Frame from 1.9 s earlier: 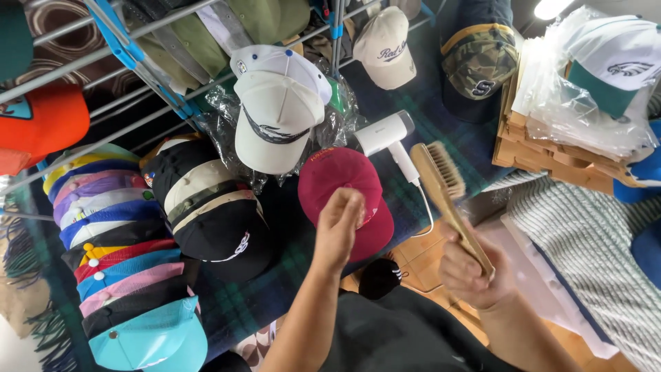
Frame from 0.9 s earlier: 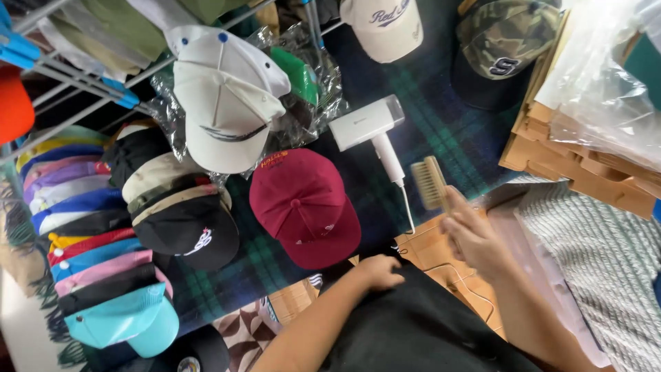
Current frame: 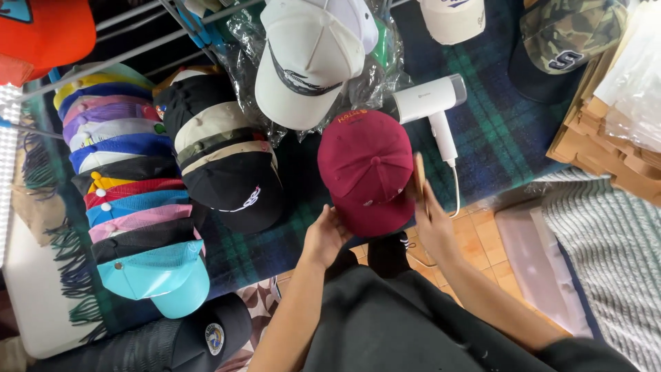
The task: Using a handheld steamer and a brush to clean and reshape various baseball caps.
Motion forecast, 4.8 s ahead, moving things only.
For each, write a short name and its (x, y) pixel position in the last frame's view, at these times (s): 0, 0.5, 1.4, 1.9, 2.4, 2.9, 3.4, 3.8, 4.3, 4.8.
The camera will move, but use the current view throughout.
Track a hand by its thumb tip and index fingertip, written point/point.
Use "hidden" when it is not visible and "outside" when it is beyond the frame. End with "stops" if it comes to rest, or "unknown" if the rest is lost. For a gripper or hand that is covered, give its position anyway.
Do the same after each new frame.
maroon baseball cap: (369, 172) (361, 171) (356, 173) (359, 179) (360, 176) (369, 175) (389, 164) (394, 163) (394, 167) (393, 178)
wooden brush: (420, 181) (373, 238) (355, 194) (373, 129) (423, 238) (419, 168) stops
white handheld steamer: (432, 105) (432, 105) (432, 105) (432, 105) (432, 105) (432, 105) (422, 105) (455, 108) (462, 113) (451, 104)
left hand: (325, 206)/(344, 204) (316, 206)/(353, 204) (310, 202)/(347, 204) (315, 198)/(349, 201) (312, 200)/(343, 204) (317, 187)/(316, 174) (363, 109)/(348, 106) (362, 117)/(347, 111) (352, 114)/(346, 109) (364, 135)/(352, 113)
right hand: (413, 205)/(421, 182) (390, 267)/(383, 240) (370, 215)/(368, 209) (389, 154)/(388, 129) (425, 262)/(433, 233) (428, 173)/(425, 176) (421, 146)/(434, 130) (461, 157)/(456, 141) (462, 161)/(455, 148) (470, 144)/(462, 117)

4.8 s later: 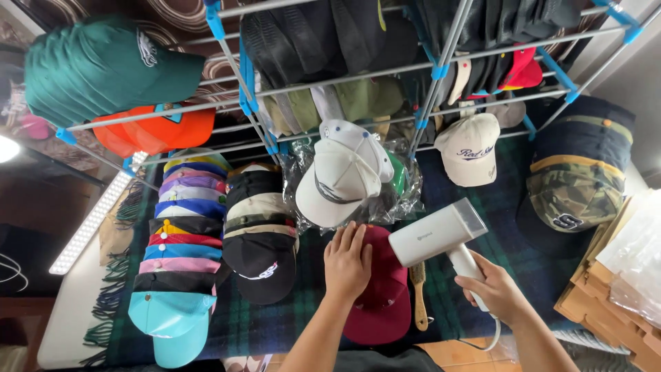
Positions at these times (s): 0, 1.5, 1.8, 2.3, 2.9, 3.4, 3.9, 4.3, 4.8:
maroon baseball cap: (380, 287) (377, 268) (373, 273) (358, 289) (362, 281) (362, 284) (364, 285) (367, 285) (372, 288)
white handheld steamer: (441, 239) (400, 202) (364, 213) (292, 241) (300, 221) (278, 237) (266, 268) (280, 280) (309, 319)
left hand: (368, 245)/(363, 226) (350, 252)/(342, 234) (349, 267)/(337, 247) (310, 279)/(313, 247) (307, 257)/(312, 235) (287, 270)/(292, 257) (282, 295)/(284, 287) (300, 305)/(298, 301) (335, 338)/(327, 340)
right hand: (458, 277)/(457, 252) (424, 232)/(428, 200) (393, 245)/(394, 207) (345, 263)/(341, 248) (376, 229)/(369, 216) (366, 230)/(364, 224) (372, 231)/(367, 228) (370, 232)/(366, 226) (350, 251)/(341, 240)

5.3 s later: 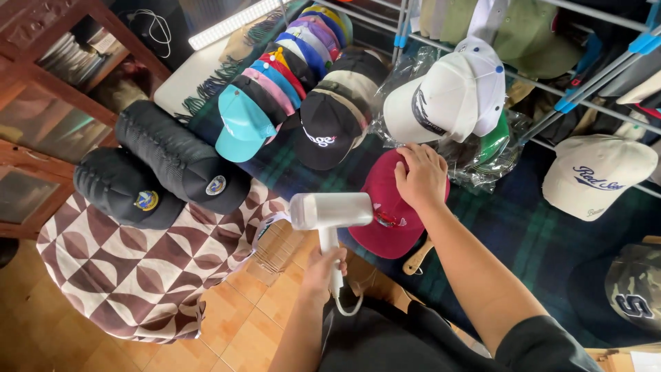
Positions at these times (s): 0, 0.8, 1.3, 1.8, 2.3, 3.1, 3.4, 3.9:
maroon baseball cap: (396, 207) (397, 206) (394, 204) (404, 198) (404, 198) (404, 198) (401, 198) (397, 193)
white handheld steamer: (330, 216) (329, 229) (349, 235) (383, 244) (486, 266) (484, 260) (500, 240) (499, 188)
left hand: (345, 254)/(338, 248) (341, 267)/(333, 264) (353, 279)/(350, 251) (373, 291)/(373, 270) (453, 312)/(457, 262) (373, 241)/(360, 220) (370, 239)/(361, 221) (362, 212)/(350, 197)
right hand: (400, 162)/(399, 151) (400, 163)/(400, 152) (407, 161)/(400, 154) (452, 270)/(438, 264) (445, 274)/(440, 264) (462, 284)/(460, 277) (477, 260)/(474, 254) (474, 210)/(475, 206)

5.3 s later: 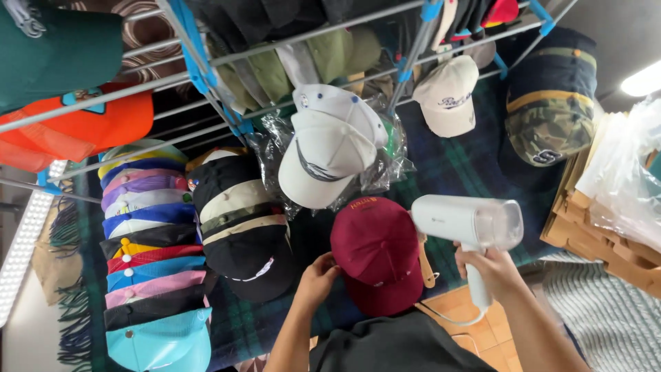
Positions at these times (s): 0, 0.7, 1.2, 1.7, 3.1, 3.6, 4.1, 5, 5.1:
maroon baseball cap: (377, 254) (381, 253) (385, 254) (382, 254) (416, 302) (392, 278) (391, 276) (452, 308) (473, 305)
white handheld steamer: (468, 227) (419, 198) (432, 206) stops
left hand: (339, 267)/(338, 255) (354, 280)/(342, 269) (342, 268)/(334, 250) (342, 262)/(330, 248) (373, 310)/(375, 306) (342, 275)/(350, 282) (340, 275)/(352, 272) (414, 270)/(434, 283) (445, 257)/(461, 275)
right hand: (459, 256)/(454, 252) (421, 210)/(416, 215) (449, 227)/(438, 222) (416, 244)/(410, 216) (444, 247)/(441, 248) (411, 219)/(406, 221) (410, 221)/(401, 228) (474, 264)/(472, 279) (487, 262)/(482, 276)

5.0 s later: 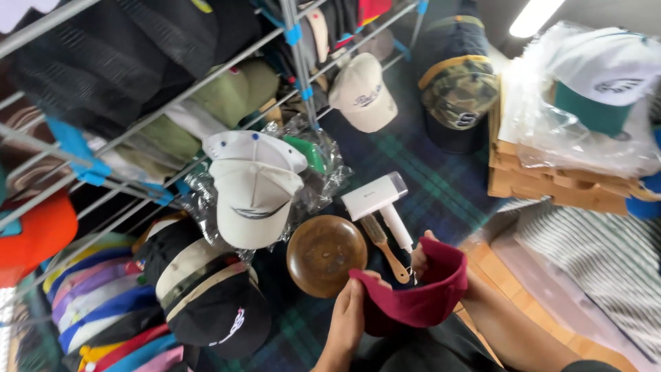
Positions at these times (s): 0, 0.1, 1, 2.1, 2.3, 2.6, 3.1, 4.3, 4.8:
maroon baseball cap: (413, 295) (430, 285) (458, 128) (463, 120) stops
black cap with white lettering: (221, 314) (221, 314) (221, 314) (221, 314) (221, 314) (221, 314) (221, 314) (244, 294) (314, 245)
left hand: (355, 276)/(381, 280) (374, 256)/(400, 265) (433, 157)/(428, 154) (441, 160)/(421, 152) (452, 197)/(444, 191) (440, 197)/(436, 193) (269, 302)/(271, 291) (238, 336)/(230, 328) (267, 244)/(257, 234)
right hand: (424, 244)/(428, 259) (436, 238)/(436, 252) (496, 126)/(501, 125) (480, 141)/(478, 130) (471, 192)/(460, 189) (443, 212)/(431, 211) (317, 266)/(301, 263) (284, 293)/(285, 289) unknown

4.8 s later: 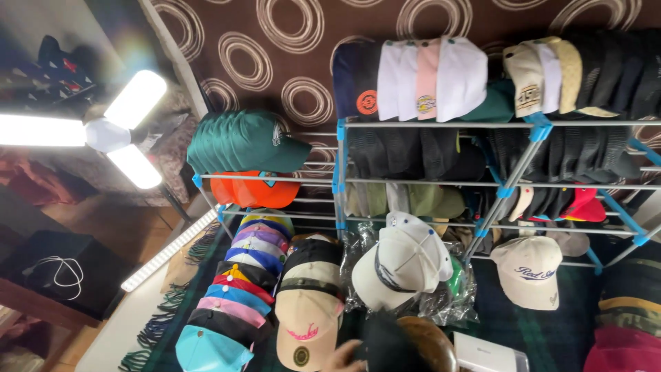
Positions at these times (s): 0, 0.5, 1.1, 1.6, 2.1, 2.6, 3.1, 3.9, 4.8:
wooden brush: outside outside outside outside outside outside outside (429, 332) outside
black cap with white lettering: (390, 344) (470, 361) (417, 371) outside outside outside outside outside (436, 371)
left hand: (358, 307)/(357, 293) (426, 354)/(417, 342) outside outside outside outside (369, 353)/(370, 343) (385, 337)/(395, 321) (393, 341)/(405, 329)

